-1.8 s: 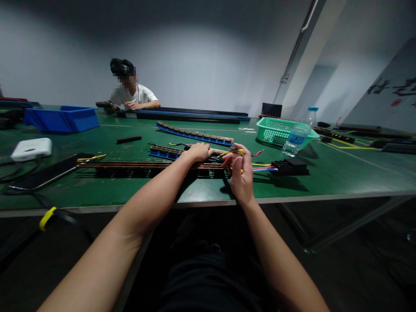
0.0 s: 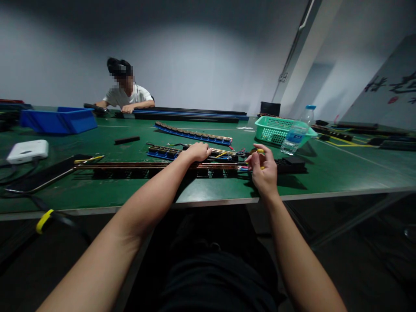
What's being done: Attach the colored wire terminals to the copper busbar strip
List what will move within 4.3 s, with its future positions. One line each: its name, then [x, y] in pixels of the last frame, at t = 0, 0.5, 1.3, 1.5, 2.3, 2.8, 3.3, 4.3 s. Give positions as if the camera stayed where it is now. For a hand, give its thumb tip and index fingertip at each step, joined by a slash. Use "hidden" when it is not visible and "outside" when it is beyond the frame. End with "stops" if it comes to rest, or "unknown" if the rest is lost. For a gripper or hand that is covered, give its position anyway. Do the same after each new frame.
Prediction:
yellow-handled pliers: [257, 156] [264, 156] [259, 178] [246, 184] [254, 182] [261, 183] [240, 195] [233, 159]
right hand: [253, 154]/[253, 146] [264, 151]/[263, 147] [250, 185]/[260, 165] [235, 190]/[235, 174] [243, 194]/[255, 179] [273, 163]/[266, 175] [220, 200]/[231, 184] [241, 159]/[233, 143]

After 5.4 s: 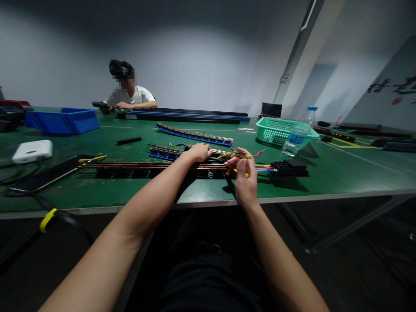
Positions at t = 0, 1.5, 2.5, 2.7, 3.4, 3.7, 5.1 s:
yellow-handled pliers: [238, 159] [264, 155] [268, 159] [266, 162] [266, 182] [271, 185] [262, 183]
left hand: [213, 150]/[209, 154] [212, 150]/[207, 152] [213, 150]/[208, 152] [212, 150]/[208, 152] [212, 150]/[208, 148] [212, 151]/[206, 140] [197, 149]/[202, 149]
right hand: [243, 159]/[238, 150] [265, 154]/[263, 146] [271, 153]/[267, 150] [261, 165]/[268, 151] [264, 185]/[270, 169] [266, 190]/[274, 170] [273, 173]/[262, 178]

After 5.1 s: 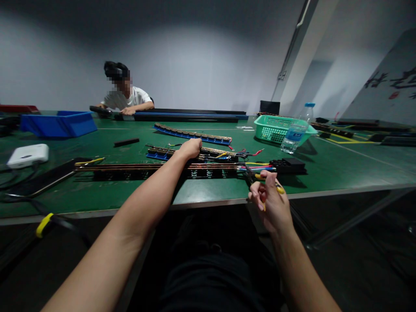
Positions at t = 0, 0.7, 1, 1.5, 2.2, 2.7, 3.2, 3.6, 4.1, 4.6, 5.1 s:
yellow-handled pliers: [261, 182] [242, 163] [249, 162] [222, 166] [238, 157] [233, 156] [228, 160] [216, 169] [260, 155] [263, 155] [250, 162]
right hand: [272, 171]/[261, 176] [239, 170]/[240, 153] [248, 159]/[248, 147] [215, 170]/[212, 160] [237, 158]/[236, 146] [233, 155]/[229, 146] [225, 161]/[223, 149] [208, 177]/[205, 171] [256, 156]/[260, 143] [259, 153]/[262, 145] [243, 161]/[242, 155]

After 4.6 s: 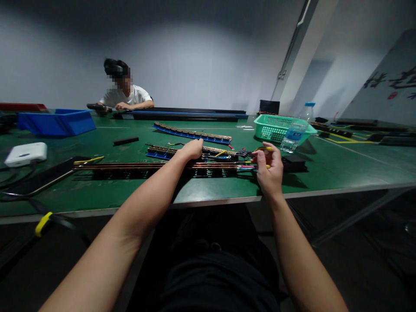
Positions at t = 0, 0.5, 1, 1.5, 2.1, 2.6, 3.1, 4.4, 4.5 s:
yellow-handled pliers: [263, 154] [250, 161] [268, 163] [274, 181] [272, 185] [249, 183] [257, 184] [257, 181] [252, 183]
right hand: [259, 152]/[262, 144] [243, 161]/[242, 154] [268, 160]/[268, 150] [285, 186]/[283, 168] [271, 196]/[281, 175] [243, 191]/[239, 181] [245, 194]/[253, 181] [251, 167]/[252, 174] [239, 176]/[243, 176]

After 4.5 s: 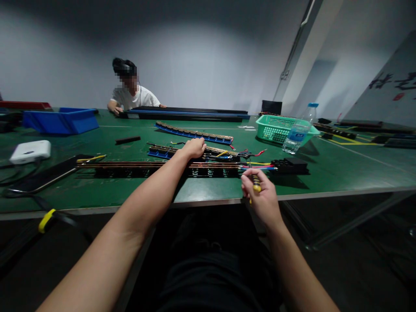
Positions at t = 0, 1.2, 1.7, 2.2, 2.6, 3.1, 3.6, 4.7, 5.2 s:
yellow-handled pliers: [254, 184] [219, 166] [234, 166] [231, 160] [239, 160] [232, 159] [215, 169] [275, 158] [256, 162]
right hand: [240, 176]/[244, 177] [212, 171]/[207, 165] [234, 168]/[232, 158] [226, 163]/[228, 150] [244, 157]/[242, 151] [232, 158]/[231, 145] [207, 174]/[203, 165] [287, 156]/[279, 145] [247, 162]/[247, 153]

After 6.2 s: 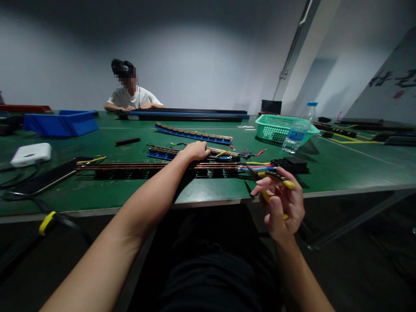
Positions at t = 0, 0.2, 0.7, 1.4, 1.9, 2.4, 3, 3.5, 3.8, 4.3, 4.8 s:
yellow-handled pliers: [274, 185] [267, 178] [243, 179] [262, 182] [257, 189] [235, 170] [233, 167] [228, 166] [214, 173] [241, 165] [230, 161]
black terminal block with colored wires: [290, 166] [290, 166] [292, 153] [291, 163] stops
right hand: [272, 195]/[280, 170] [261, 188]/[272, 165] [242, 193]/[228, 180] [260, 162]/[261, 175] [251, 179]/[256, 179] [253, 165]/[232, 166] [253, 157]/[240, 156] [229, 169]/[226, 156] [209, 188]/[201, 179] [247, 166]/[251, 159] [224, 162]/[228, 153]

